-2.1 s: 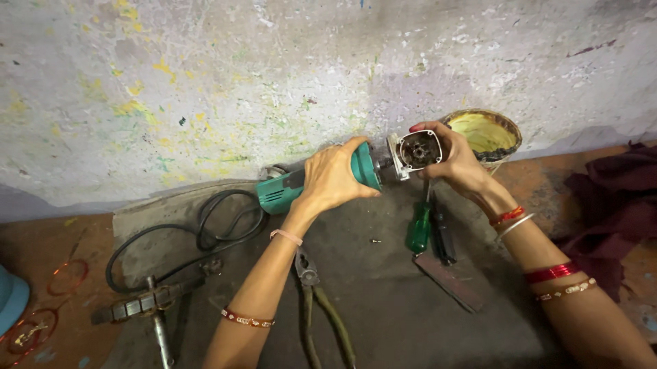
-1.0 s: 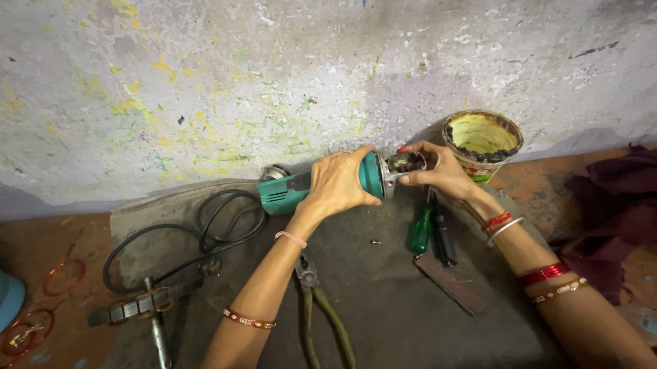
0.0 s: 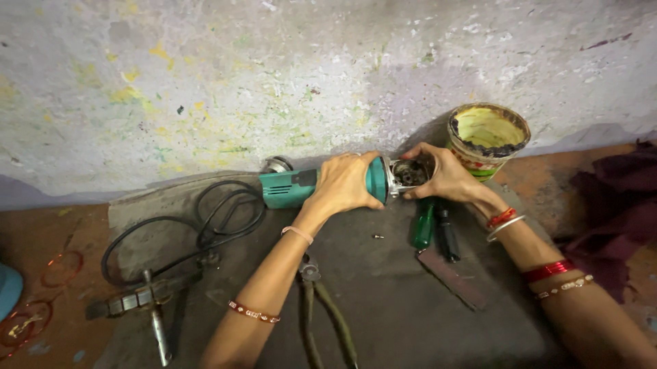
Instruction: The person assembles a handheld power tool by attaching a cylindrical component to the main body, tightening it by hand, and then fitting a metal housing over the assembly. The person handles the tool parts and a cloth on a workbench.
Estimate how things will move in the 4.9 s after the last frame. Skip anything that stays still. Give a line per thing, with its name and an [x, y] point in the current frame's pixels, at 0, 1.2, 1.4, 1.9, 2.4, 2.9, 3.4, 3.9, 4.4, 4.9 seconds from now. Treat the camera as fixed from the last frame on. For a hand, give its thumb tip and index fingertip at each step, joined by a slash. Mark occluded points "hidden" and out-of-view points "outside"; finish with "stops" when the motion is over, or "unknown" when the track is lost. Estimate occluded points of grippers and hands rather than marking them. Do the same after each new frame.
left hand: [378, 209]/[376, 158] [350, 208]/[350, 166] [354, 208]/[350, 169] [355, 208]/[356, 167] [353, 214]/[356, 170] [348, 200]/[347, 161] stops
right hand: [407, 196]/[405, 159] [401, 201]/[395, 157] [397, 203]/[390, 155] [396, 208]/[385, 160] [395, 213]/[384, 164] [400, 199]/[390, 155] [398, 196]/[394, 159] [397, 198]/[393, 160] [398, 198]/[392, 159] [403, 203]/[394, 155]

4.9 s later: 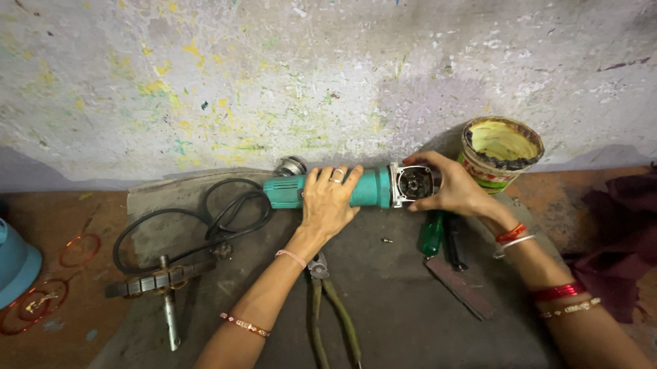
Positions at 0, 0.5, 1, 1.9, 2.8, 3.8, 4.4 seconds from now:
left hand: [356, 206]/[361, 167] [357, 207]/[361, 170] [359, 207]/[364, 170] [360, 210]/[360, 161] [336, 193]/[323, 172] [371, 217]/[360, 167] [373, 222]/[365, 173]
right hand: [412, 210]/[405, 162] [414, 193]/[415, 171] [413, 179]/[412, 181] [411, 177]/[409, 179] [415, 179]/[410, 181] [413, 207]/[410, 169] [414, 209]/[409, 172]

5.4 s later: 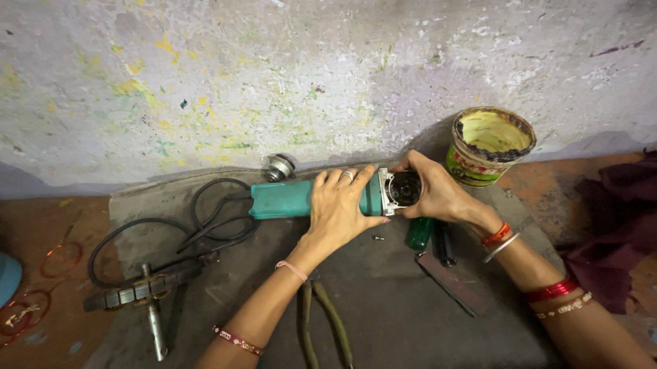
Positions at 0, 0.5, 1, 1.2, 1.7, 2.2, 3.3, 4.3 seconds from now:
teal angle grinder body: [316, 197] [317, 197] [315, 196] [315, 195] [317, 193] [315, 194] [346, 189] [329, 178]
silver gear housing with rotor: [401, 190] [402, 189] [402, 187] [400, 189] [405, 184] [404, 186] [432, 149] [411, 136]
left hand: [385, 222]/[370, 165] [384, 223]/[372, 165] [383, 223]/[369, 163] [383, 224]/[370, 164] [369, 221]/[361, 165] [363, 222]/[359, 168] [405, 200]/[375, 143] [384, 184]/[364, 152]
right hand: [400, 212]/[397, 171] [401, 211]/[398, 171] [401, 209]/[399, 169] [396, 211]/[395, 171] [401, 209]/[396, 165] [400, 210]/[400, 172] [428, 164]/[418, 133] [410, 151]/[401, 122]

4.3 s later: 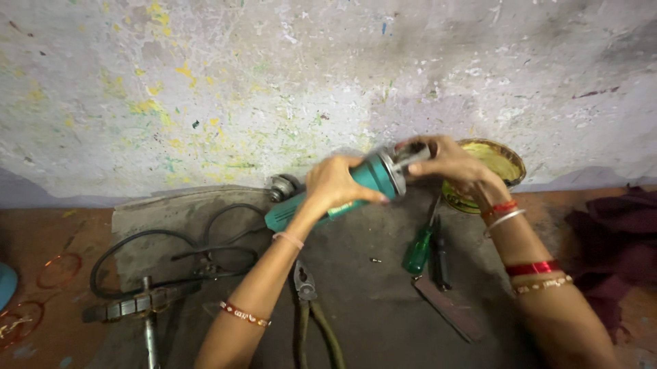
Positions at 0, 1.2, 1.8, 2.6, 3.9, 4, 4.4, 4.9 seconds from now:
teal angle grinder body: [332, 197] [323, 211] [321, 213] stops
silver gear housing with rotor: [409, 162] [396, 210] [403, 209] [399, 210] [400, 215] [401, 215] [400, 217] [397, 219]
left hand: [382, 204]/[365, 175] [363, 237]/[360, 188] [363, 239]/[359, 190] [365, 240]/[359, 190] [368, 247]/[365, 195] [369, 248]/[366, 195] [370, 249]/[365, 195] [377, 250]/[376, 193]
right hand: [407, 175]/[400, 150] [393, 234]/[387, 185] [419, 184]/[420, 168] [388, 236]/[387, 186] [390, 242]/[391, 197] [390, 244]/[390, 196] [388, 245]/[388, 198] [386, 246]/[383, 193]

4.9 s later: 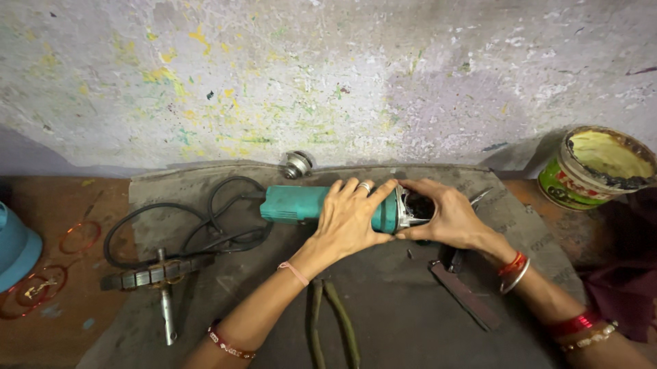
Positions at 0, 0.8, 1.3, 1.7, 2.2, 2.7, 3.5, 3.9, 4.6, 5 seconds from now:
metal spindle cover with gear: [298, 164] [298, 164] [307, 156] [303, 161] [309, 162] [357, 148] [421, 165] [430, 165] [424, 190] [423, 196]
left hand: [391, 241]/[392, 179] [390, 241]/[387, 175] [315, 161]/[298, 155] [307, 165]/[280, 141] [316, 161]/[290, 141] [354, 142]/[352, 127] [415, 172]/[423, 140] [413, 144]/[415, 167] [407, 176]/[411, 169] [419, 195]/[425, 173]
right hand: [402, 237]/[401, 178] [405, 241]/[400, 176] [434, 187]/[420, 171] [454, 167]/[425, 162] [448, 171]/[423, 166] [451, 168]/[436, 156] [423, 189]/[454, 160] [457, 162]/[453, 163] [445, 178]/[446, 184] [444, 182]/[444, 188]

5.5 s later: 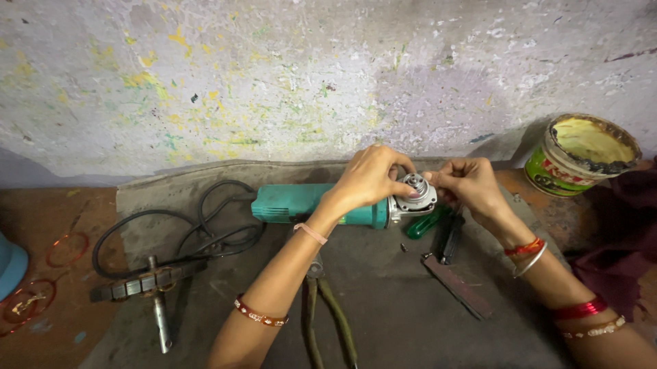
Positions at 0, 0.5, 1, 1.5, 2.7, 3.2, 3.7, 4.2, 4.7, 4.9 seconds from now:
left hand: [412, 197]/[410, 175] [416, 189]/[412, 170] [413, 193]/[418, 172] [413, 199]/[413, 174] [411, 207]/[411, 161] [399, 229]/[399, 167] [404, 228]/[397, 178] stops
right hand: [429, 175]/[436, 185] [431, 176]/[426, 173] [430, 179]/[431, 181] [432, 182]/[433, 183] [442, 167]/[436, 171] [437, 204]/[427, 180] [429, 209]/[430, 181] [437, 207]/[429, 176] [432, 224]/[414, 173] [429, 225]/[408, 174]

